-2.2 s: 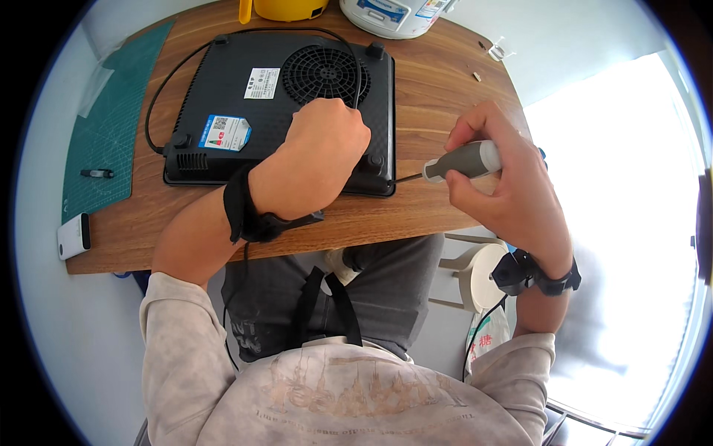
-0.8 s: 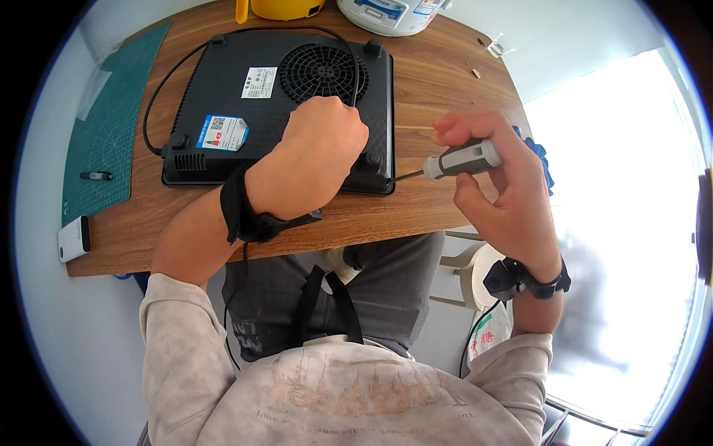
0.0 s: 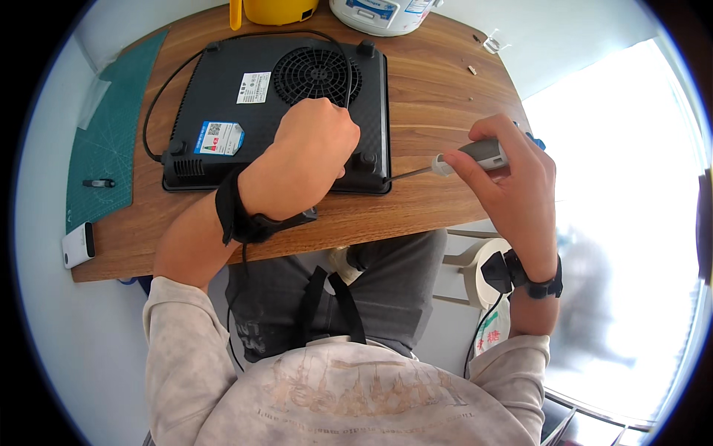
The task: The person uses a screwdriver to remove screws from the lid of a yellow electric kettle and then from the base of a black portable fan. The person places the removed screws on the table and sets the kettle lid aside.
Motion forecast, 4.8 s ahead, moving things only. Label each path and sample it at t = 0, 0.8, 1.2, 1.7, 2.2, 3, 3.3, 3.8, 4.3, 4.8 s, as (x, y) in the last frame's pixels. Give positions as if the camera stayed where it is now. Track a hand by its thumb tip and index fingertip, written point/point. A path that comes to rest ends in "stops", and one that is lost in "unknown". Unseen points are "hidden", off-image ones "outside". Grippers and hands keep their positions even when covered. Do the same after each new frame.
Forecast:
gray and white screwdriver: (457, 161) (473, 198) (471, 199) (467, 198) (457, 170) (439, 157) (439, 156) (464, 185) (467, 197) (463, 199)
left hand: (323, 160)/(314, 157) (364, 170)/(365, 146) (360, 167)/(361, 150) (362, 166)/(360, 148) (362, 164)/(361, 148) (359, 165)/(360, 147) (362, 167)/(360, 148) (359, 167)/(361, 150) (356, 168)/(358, 149) (353, 169)/(356, 150)
right hand: (442, 156)/(476, 136) (481, 194)/(503, 189) (480, 199)/(502, 194) (472, 198)/(495, 190) (443, 163)/(473, 151) (433, 165)/(448, 146) (434, 166)/(441, 143) (467, 187)/(485, 165) (470, 208)/(494, 187) (465, 212)/(488, 194)

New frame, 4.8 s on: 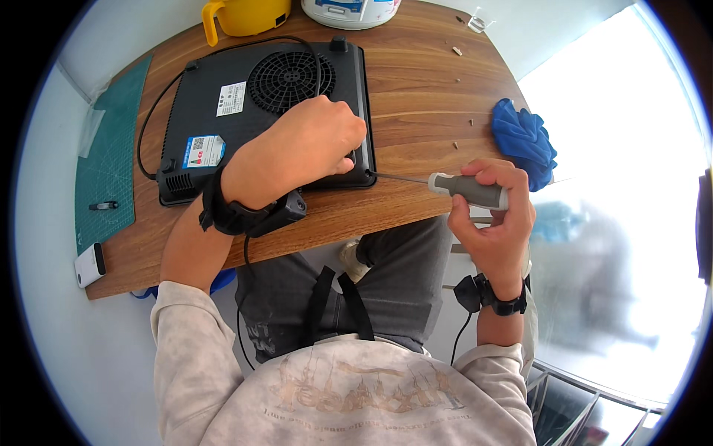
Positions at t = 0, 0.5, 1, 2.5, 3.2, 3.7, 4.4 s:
gray and white screwdriver: (450, 185) (444, 182) (424, 152) (432, 172) (448, 206) (444, 212) (418, 163)
right hand: (455, 198)/(477, 177) (450, 196)/(466, 177) (426, 142)/(444, 129) (430, 177)/(448, 159) (443, 222)/(468, 214) (441, 228)/(466, 223) (406, 159)/(437, 143)

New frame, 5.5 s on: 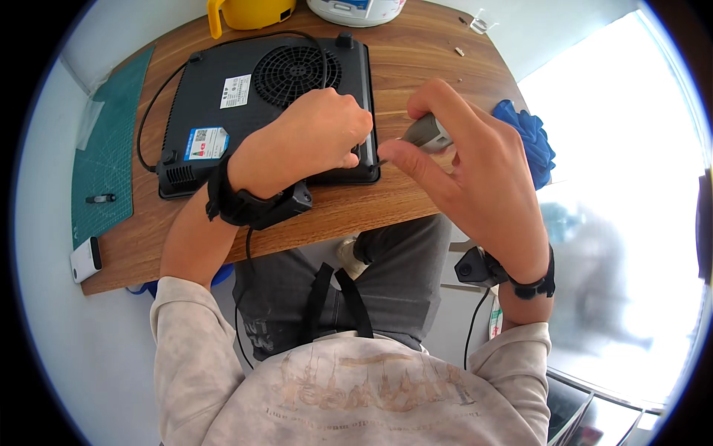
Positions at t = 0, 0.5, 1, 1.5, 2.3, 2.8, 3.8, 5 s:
gray and white screwdriver: (414, 137) (460, 195) (460, 200) (459, 199) (456, 196) (429, 150) (410, 121) (465, 183)
right hand: (400, 152)/(423, 120) (466, 203)/(474, 186) (472, 211)/(473, 195) (470, 208)/(469, 193) (469, 201)/(467, 189) (419, 116)/(450, 122) (392, 110)/(416, 78) (475, 190)/(482, 175)

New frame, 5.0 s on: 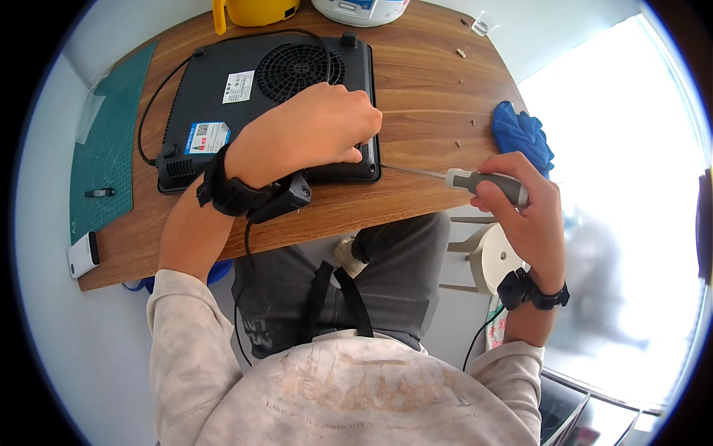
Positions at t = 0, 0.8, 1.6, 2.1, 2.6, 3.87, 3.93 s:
gray and white screwdriver: (466, 181) (458, 180) (427, 166) (424, 139) (419, 125) (464, 203) (462, 204)
left hand: (358, 152)/(352, 138) (349, 161)/(343, 137) (351, 159)/(350, 135) (347, 163)/(348, 138) stops
right hand: (476, 188)/(482, 173) (470, 179)/(476, 175) (420, 150)/(455, 143) (410, 146)/(433, 112) (406, 112)/(431, 85) (476, 199)/(487, 202) (476, 200)/(488, 203)

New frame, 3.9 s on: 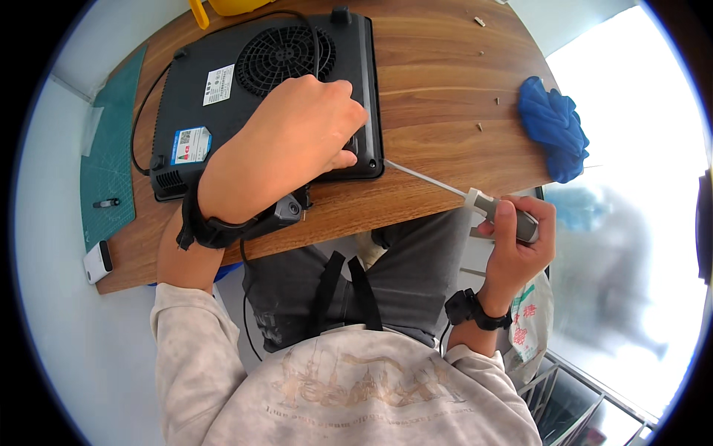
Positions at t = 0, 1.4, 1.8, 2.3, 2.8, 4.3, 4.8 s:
gray and white screwdriver: (481, 203) (448, 178) (453, 179) (454, 214) (457, 228) (460, 185) (454, 180)
right hand: (498, 199)/(512, 202) (455, 158)/(488, 182) (443, 166)/(491, 178) (449, 217)/(473, 225) (461, 229)/(468, 224) (461, 190)/(472, 180) (457, 186)/(465, 173)

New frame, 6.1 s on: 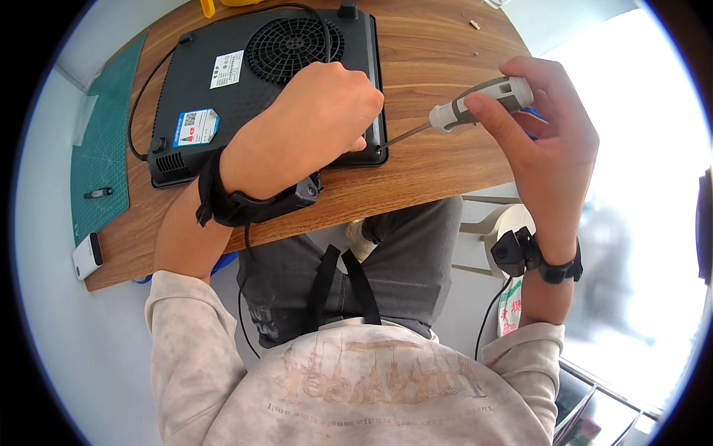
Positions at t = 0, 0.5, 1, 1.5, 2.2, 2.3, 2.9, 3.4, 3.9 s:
gray and white screwdriver: (456, 113) (464, 119) (462, 118) (445, 101) (424, 115) (429, 128) (431, 118) (425, 114) (425, 110)
left hand: (349, 145)/(345, 116) (347, 145)/(345, 116) (347, 144)/(344, 116) (349, 145)/(345, 116) (355, 131)/(346, 116) (353, 136)/(347, 115) stops
right hand: (472, 99)/(497, 67) (484, 84)/(517, 104) (478, 82)/(515, 100) (454, 83)/(476, 53) (456, 113)/(468, 62) (465, 132)/(476, 79) (471, 122)/(481, 79) (461, 114)/(472, 74) (446, 110)/(466, 52)

